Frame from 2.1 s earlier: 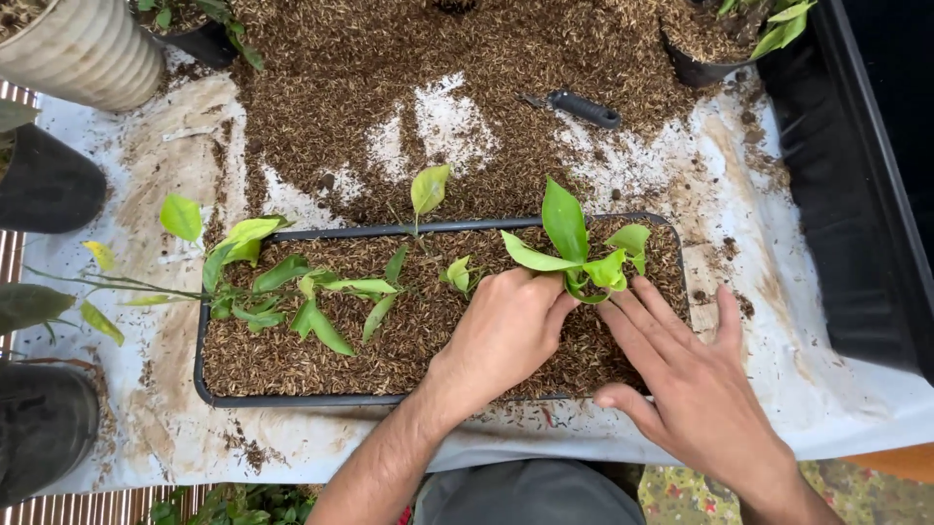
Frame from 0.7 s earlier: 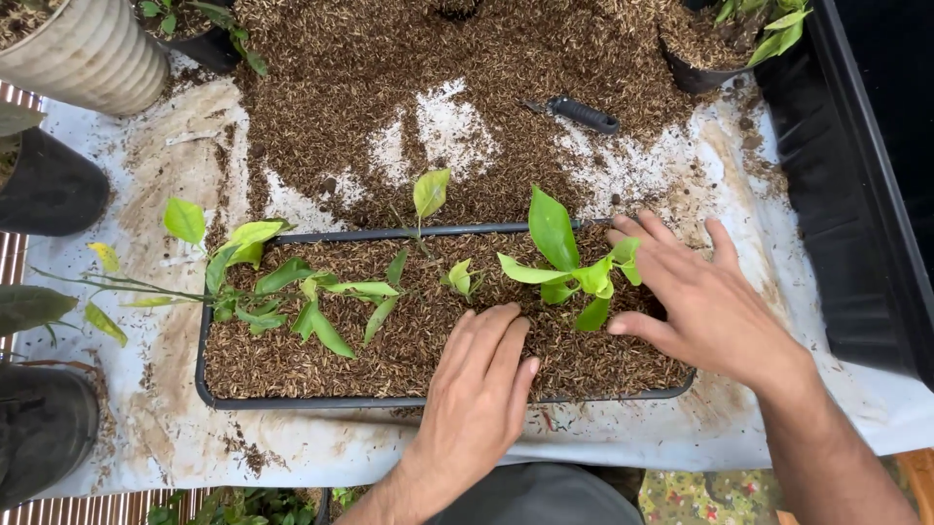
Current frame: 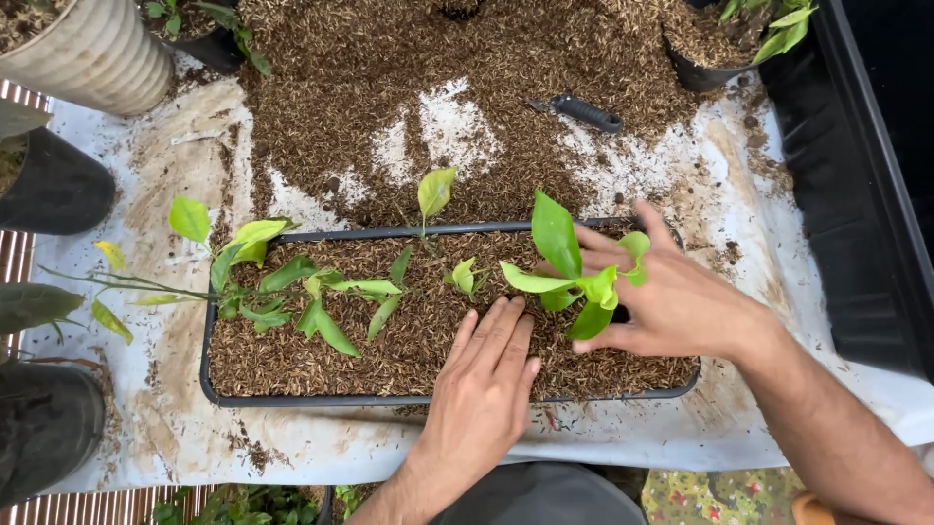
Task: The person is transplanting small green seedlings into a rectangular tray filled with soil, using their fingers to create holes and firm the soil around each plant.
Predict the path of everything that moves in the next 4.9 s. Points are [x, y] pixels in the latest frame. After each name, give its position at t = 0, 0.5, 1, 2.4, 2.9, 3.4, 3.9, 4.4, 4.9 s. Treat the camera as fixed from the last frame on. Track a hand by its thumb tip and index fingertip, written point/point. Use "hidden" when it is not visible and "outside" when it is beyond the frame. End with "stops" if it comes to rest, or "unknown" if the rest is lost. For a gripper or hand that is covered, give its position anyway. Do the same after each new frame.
left hand: [536, 363]/[529, 319] [540, 343]/[528, 295] [545, 355]/[536, 310] [549, 361]/[531, 313] [542, 375]/[527, 319] [544, 334]/[533, 281] [547, 336]/[543, 296] [552, 350]/[540, 296] [569, 368]/[554, 318]
right hand: [577, 354]/[543, 277] [605, 320]/[573, 273] [565, 327]/[549, 286] [568, 378]/[557, 304] [563, 416]/[552, 345] [542, 413]/[547, 336] [573, 383]/[565, 312] [587, 387]/[580, 302] [600, 414]/[587, 332]

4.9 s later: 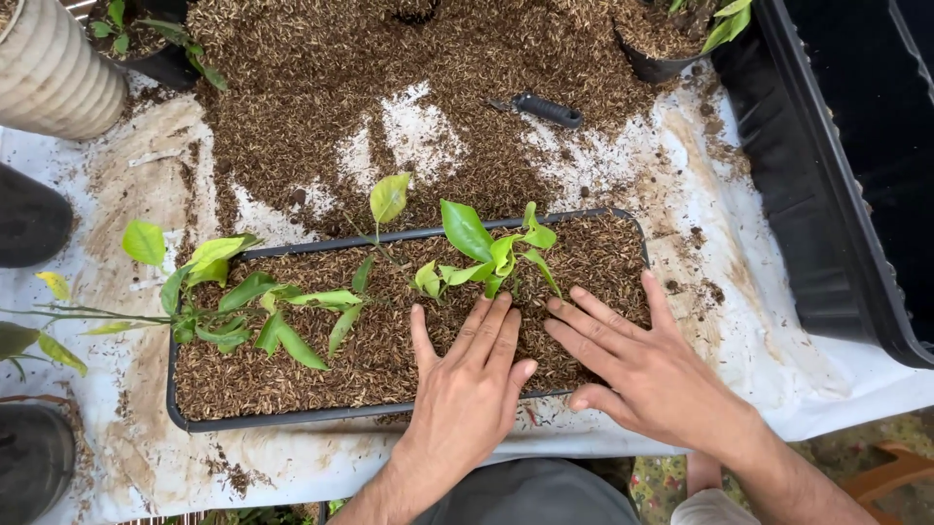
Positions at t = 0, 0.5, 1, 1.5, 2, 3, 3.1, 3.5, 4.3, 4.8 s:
left hand: [533, 363]/[515, 315] [632, 371]/[615, 294] [617, 364]/[586, 303] [629, 367]/[581, 300] [625, 360]/[579, 298] [628, 368]/[574, 298] [626, 372]/[558, 311] [620, 370]/[555, 339] [628, 377]/[556, 326] [624, 378]/[555, 335]
right hand: [566, 406]/[548, 326] [643, 348]/[619, 293] [641, 342]/[619, 295] [640, 336]/[619, 297] [632, 341]/[616, 301] [627, 341]/[609, 303] [620, 344]/[607, 300] [608, 340]/[604, 297] stops

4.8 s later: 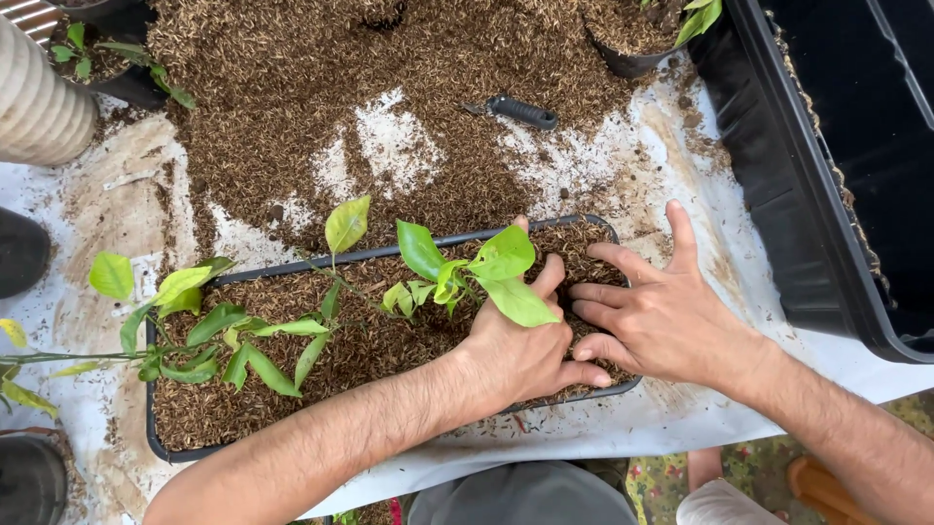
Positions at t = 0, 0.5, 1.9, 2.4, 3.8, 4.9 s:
small dark green seedling: hidden hidden hidden hidden outside [558, 272]
left hand: [601, 385]/[532, 342] [593, 383]/[520, 345] [597, 381]/[525, 341] [620, 343]/[563, 300] outside [546, 373]/[510, 314]
right hand: [576, 347]/[583, 299] [575, 349]/[584, 307] [568, 353]/[581, 310] [673, 18]/[666, 17] outside [565, 295]/[572, 290]

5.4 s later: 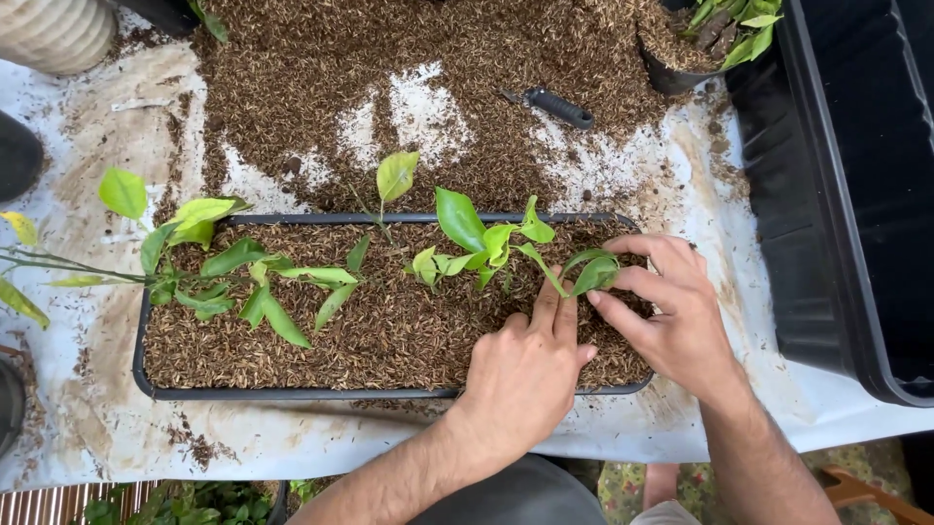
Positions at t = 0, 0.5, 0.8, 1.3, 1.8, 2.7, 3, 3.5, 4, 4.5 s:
small dark green seedling: [591, 271] [594, 268] [598, 268] [605, 272] [618, 271] stops
left hand: [595, 353]/[561, 277] [567, 307]/[558, 268] [543, 320]/[582, 269] [557, 321]/[583, 277] [542, 326]/[565, 296] [577, 339]/[578, 274] [548, 334]/[568, 285] [545, 339]/[570, 289] [575, 361]/[568, 324] [595, 354]/[586, 295]
right hand: [591, 296]/[597, 287] [600, 293]/[596, 288] [640, 295]/[634, 254] [648, 323]/[643, 271] [636, 371]/[629, 353] [528, 424]/[498, 344] [636, 371]/[629, 346] [616, 400]/[602, 314] [585, 390]/[583, 359] [603, 332]/[589, 260]

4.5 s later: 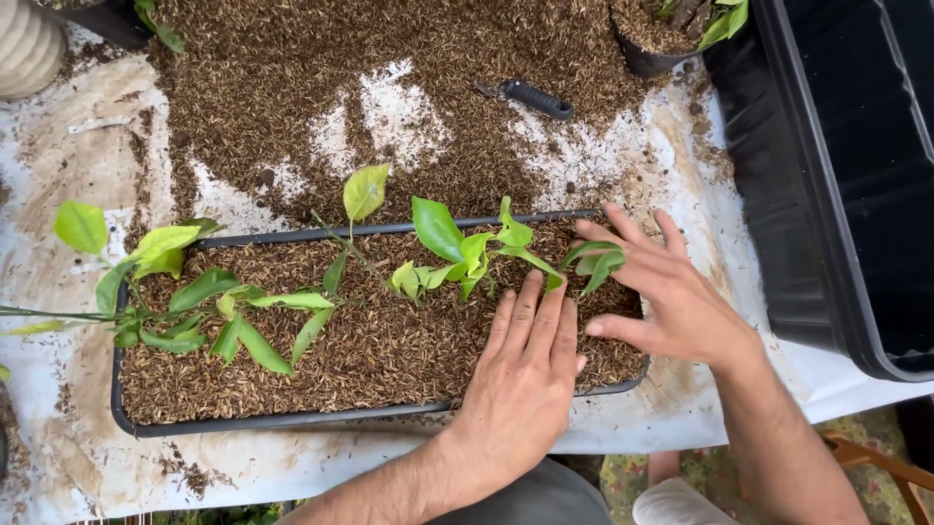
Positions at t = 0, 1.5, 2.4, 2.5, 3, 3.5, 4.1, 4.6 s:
bright green broad-leaved seedling: [470, 254] [470, 254] [481, 244] [485, 244] [517, 256] [493, 255] stops
left hand: [585, 356]/[572, 297] [527, 388]/[517, 340] [493, 316]/[487, 288] [494, 315]/[492, 283] [469, 327]/[506, 280] [496, 322]/[500, 278] [488, 354]/[491, 301] [522, 395]/[522, 351]
right hand: [591, 334]/[574, 260] [601, 374]/[604, 352] [535, 408]/[534, 348] [522, 403]/[526, 334] [499, 377]/[512, 300] [491, 365]/[514, 284] [512, 397]/[531, 310] [573, 406]/[585, 330]

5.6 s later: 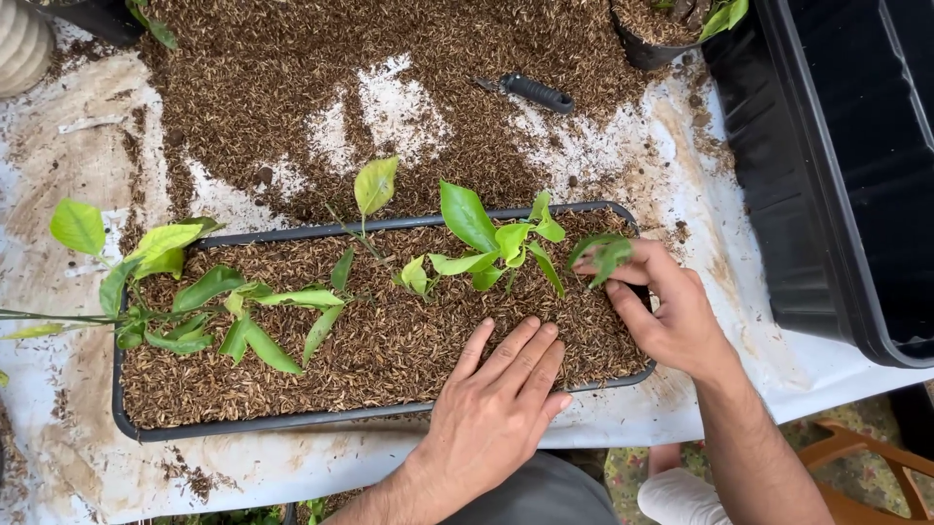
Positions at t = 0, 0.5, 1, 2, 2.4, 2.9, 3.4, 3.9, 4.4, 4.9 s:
left hand: [572, 393]/[561, 343] [598, 395]/[585, 328] [610, 397]/[589, 318] [536, 421]/[507, 342] [523, 422]/[486, 337] [474, 398]/[432, 323] [478, 374]/[440, 302] [492, 376]/[445, 295] [503, 376]/[451, 296] [457, 366]/[429, 320]
right hand: [613, 287]/[597, 261] [610, 295]/[621, 256] [611, 309]/[631, 268] [566, 370]/[568, 335] [520, 407]/[519, 339] [497, 385]/[490, 312] [490, 359]/[473, 302] [481, 352]/[467, 290] [488, 351]/[475, 293] [453, 390]/[460, 323]

